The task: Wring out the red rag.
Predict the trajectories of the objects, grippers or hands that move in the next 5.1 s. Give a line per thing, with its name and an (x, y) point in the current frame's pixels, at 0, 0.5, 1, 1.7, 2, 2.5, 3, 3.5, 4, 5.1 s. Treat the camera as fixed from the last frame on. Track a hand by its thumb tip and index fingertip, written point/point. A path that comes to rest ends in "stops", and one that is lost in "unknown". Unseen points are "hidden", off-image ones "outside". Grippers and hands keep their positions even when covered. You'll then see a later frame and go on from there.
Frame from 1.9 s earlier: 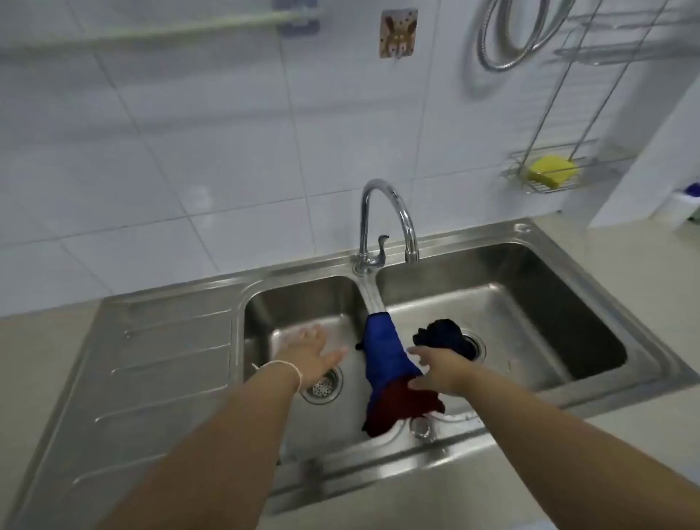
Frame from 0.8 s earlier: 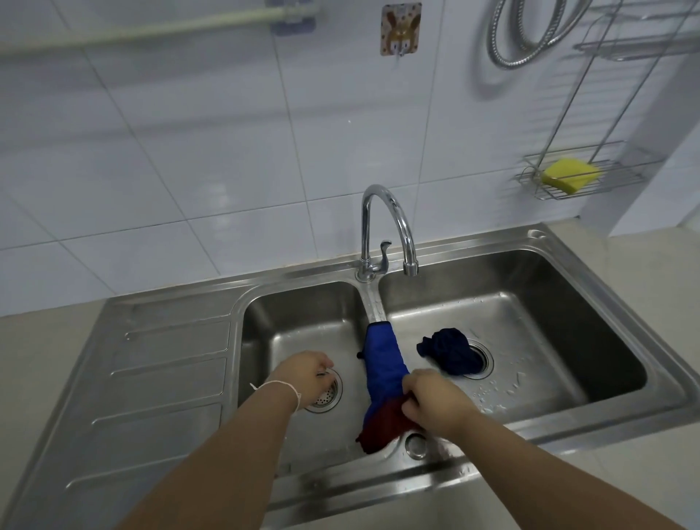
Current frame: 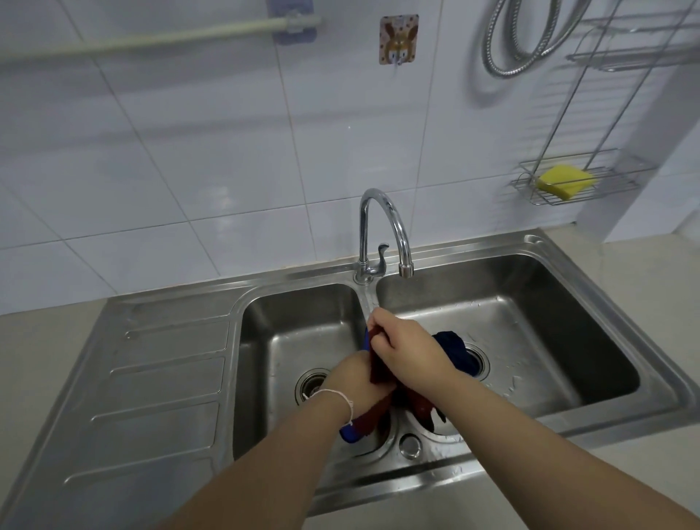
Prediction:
red rag: (385, 388) (403, 369) (345, 285) (282, 255) (281, 300) (286, 290) (291, 306) (295, 308) (301, 306) (304, 305)
left hand: (395, 380)/(390, 375) (389, 323)/(399, 328) (337, 260)/(348, 262) (269, 221)/(323, 260) (298, 290)/(328, 291) (289, 312)/(282, 312) (280, 307)/(279, 293) (280, 307)/(284, 286) (305, 334)/(295, 293) (310, 324)/(298, 329)
right hand: (380, 336)/(373, 337) (416, 363)/(418, 363) (352, 288)/(349, 263) (298, 253)/(280, 244) (286, 278)/(262, 266) (295, 289)/(291, 282) (295, 313)/(295, 314) (295, 315)/(299, 325) (307, 325)/(296, 310) (317, 300)/(313, 292)

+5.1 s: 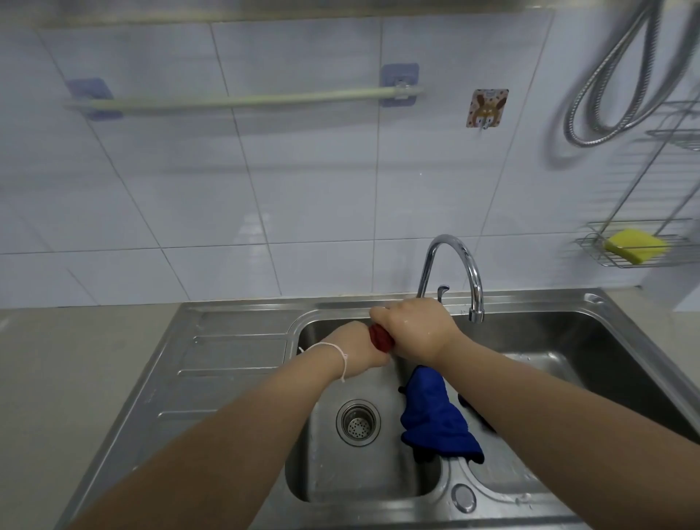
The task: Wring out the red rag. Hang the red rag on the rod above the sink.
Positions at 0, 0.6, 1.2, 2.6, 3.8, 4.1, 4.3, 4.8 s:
red rag: (381, 337) (374, 323) (370, 329) (359, 295) (350, 288) (358, 293) (338, 292) (381, 291)
left hand: (385, 356)/(374, 359) (353, 325)/(356, 316) (350, 325)/(353, 316) (367, 302)/(357, 292) (363, 239)/(364, 239) (355, 244)/(355, 245) (334, 226)/(340, 224) (349, 242)/(368, 239)
right hand: (391, 333)/(388, 325) (377, 328)/(386, 335) (374, 343)/(378, 351) (375, 281)/(370, 292) (355, 234)/(365, 227) (381, 252)/(368, 224) (399, 258)/(387, 248) (411, 228)/(401, 230)

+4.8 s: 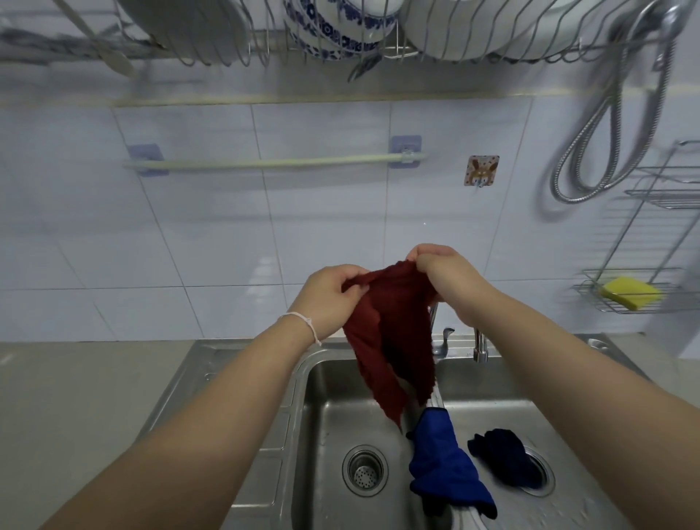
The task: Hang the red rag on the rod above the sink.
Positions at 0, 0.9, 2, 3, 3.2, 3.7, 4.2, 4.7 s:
red rag: (392, 328) (366, 314) (347, 347) (237, 272) (216, 233) (233, 193) (241, 208) (240, 209)
left hand: (363, 284)/(380, 281) (307, 291)/(325, 274) (274, 309)/(294, 307) (129, 214)/(128, 218) (104, 178)/(107, 184) (140, 146)/(137, 143) (172, 151)/(169, 167) (170, 153)/(179, 167)
right hand: (417, 272)/(409, 274) (454, 261)/(432, 250) (440, 305)/(423, 303) (309, 193)/(295, 191) (278, 163)/(272, 160) (275, 144)/(260, 122) (264, 151)/(267, 141) (250, 153)/(265, 172)

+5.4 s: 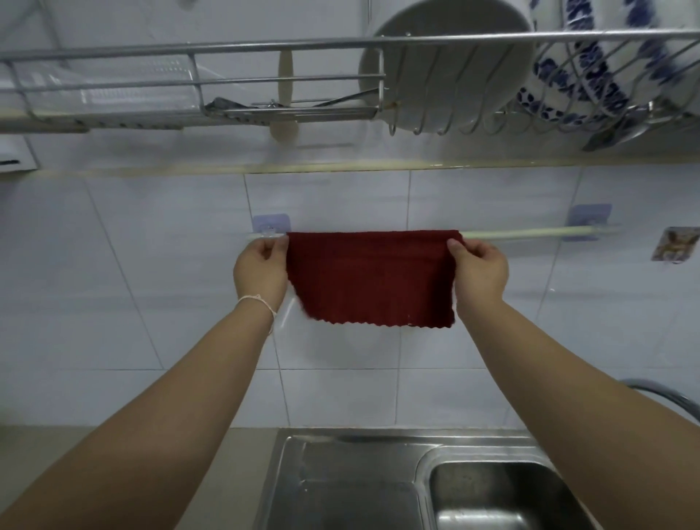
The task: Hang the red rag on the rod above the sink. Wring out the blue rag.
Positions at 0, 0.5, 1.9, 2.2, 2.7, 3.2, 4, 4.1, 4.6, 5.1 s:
red rag: (372, 278) (363, 272) (341, 265) stops
blue rag with black trim: outside outside outside outside outside outside outside outside (646, 507) (663, 496)
left hand: (281, 236)/(288, 250) (281, 246)/(264, 248) outside (531, 491)/(543, 488) (595, 507)/(593, 503) outside (626, 508)/(654, 527) (617, 498)/(637, 513) outside/(601, 468) (629, 454)/(680, 465)
right hand: (452, 239)/(452, 245) (441, 247)/(447, 246) (605, 499)/(603, 495) outside outside outside outside outside (685, 507)/(666, 490) outside/(649, 434)

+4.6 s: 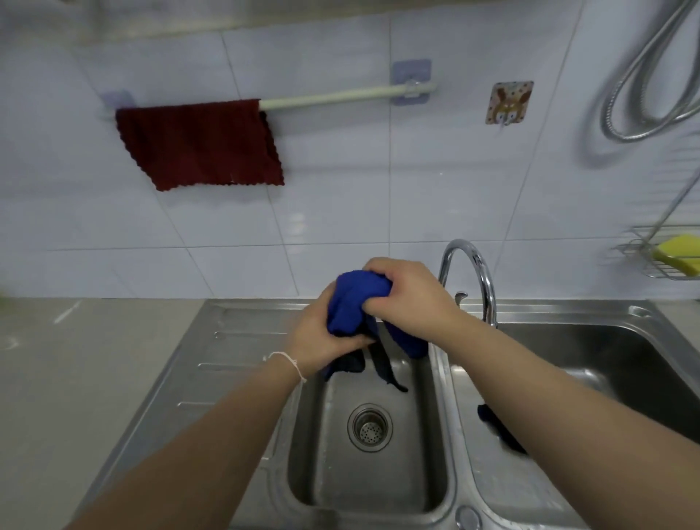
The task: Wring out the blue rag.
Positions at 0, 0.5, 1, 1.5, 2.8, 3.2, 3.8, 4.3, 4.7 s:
blue rag with black trim: (359, 308) (356, 295) (359, 274) (353, 299) (376, 326) (376, 328) (367, 277) (375, 294) (377, 323)
left hand: (367, 338)/(358, 291) (352, 271)/(377, 275) (358, 332)/(366, 326) unknown
right hand: (369, 302)/(362, 292) (352, 353)/(382, 261) (383, 267)/(379, 255) (363, 232)/(342, 232) (386, 333)/(381, 327) (383, 340)/(380, 330) (384, 259)/(379, 243) (390, 248)/(369, 239) (391, 310)/(384, 303)

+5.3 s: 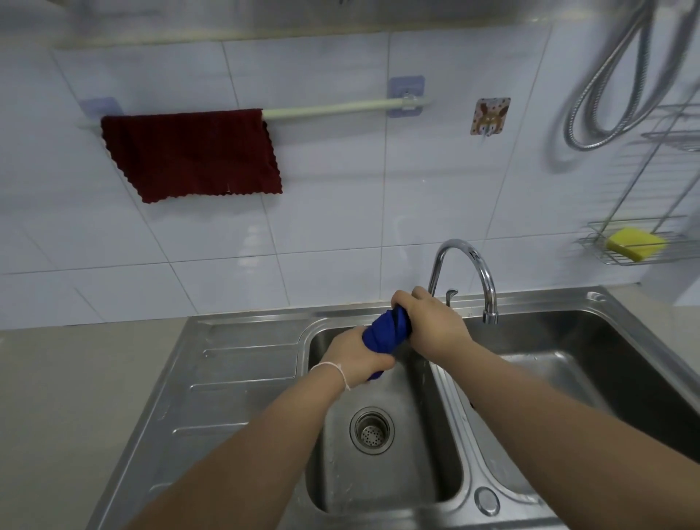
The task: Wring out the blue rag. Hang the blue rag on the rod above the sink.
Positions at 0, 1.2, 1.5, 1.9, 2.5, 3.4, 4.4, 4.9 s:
blue rag with black trim: (386, 331) (366, 271) (367, 265) (366, 325) (346, 273) (330, 262) (306, 141) (314, 179)
left hand: (390, 362)/(380, 356) (333, 210)/(321, 192) (380, 204)/(361, 195) (361, 237)/(338, 235) (262, 202)/(264, 196) (249, 196)/(247, 202) (211, 47)/(194, 51) (263, 105)/(260, 121)
right hand: (410, 327)/(397, 309) (419, 243)/(412, 242) (350, 218)/(360, 202) (382, 231)/(375, 229) (466, 209)/(449, 207) (440, 180)/(435, 189) (416, 57)/(412, 44) (376, 106)/(365, 90)

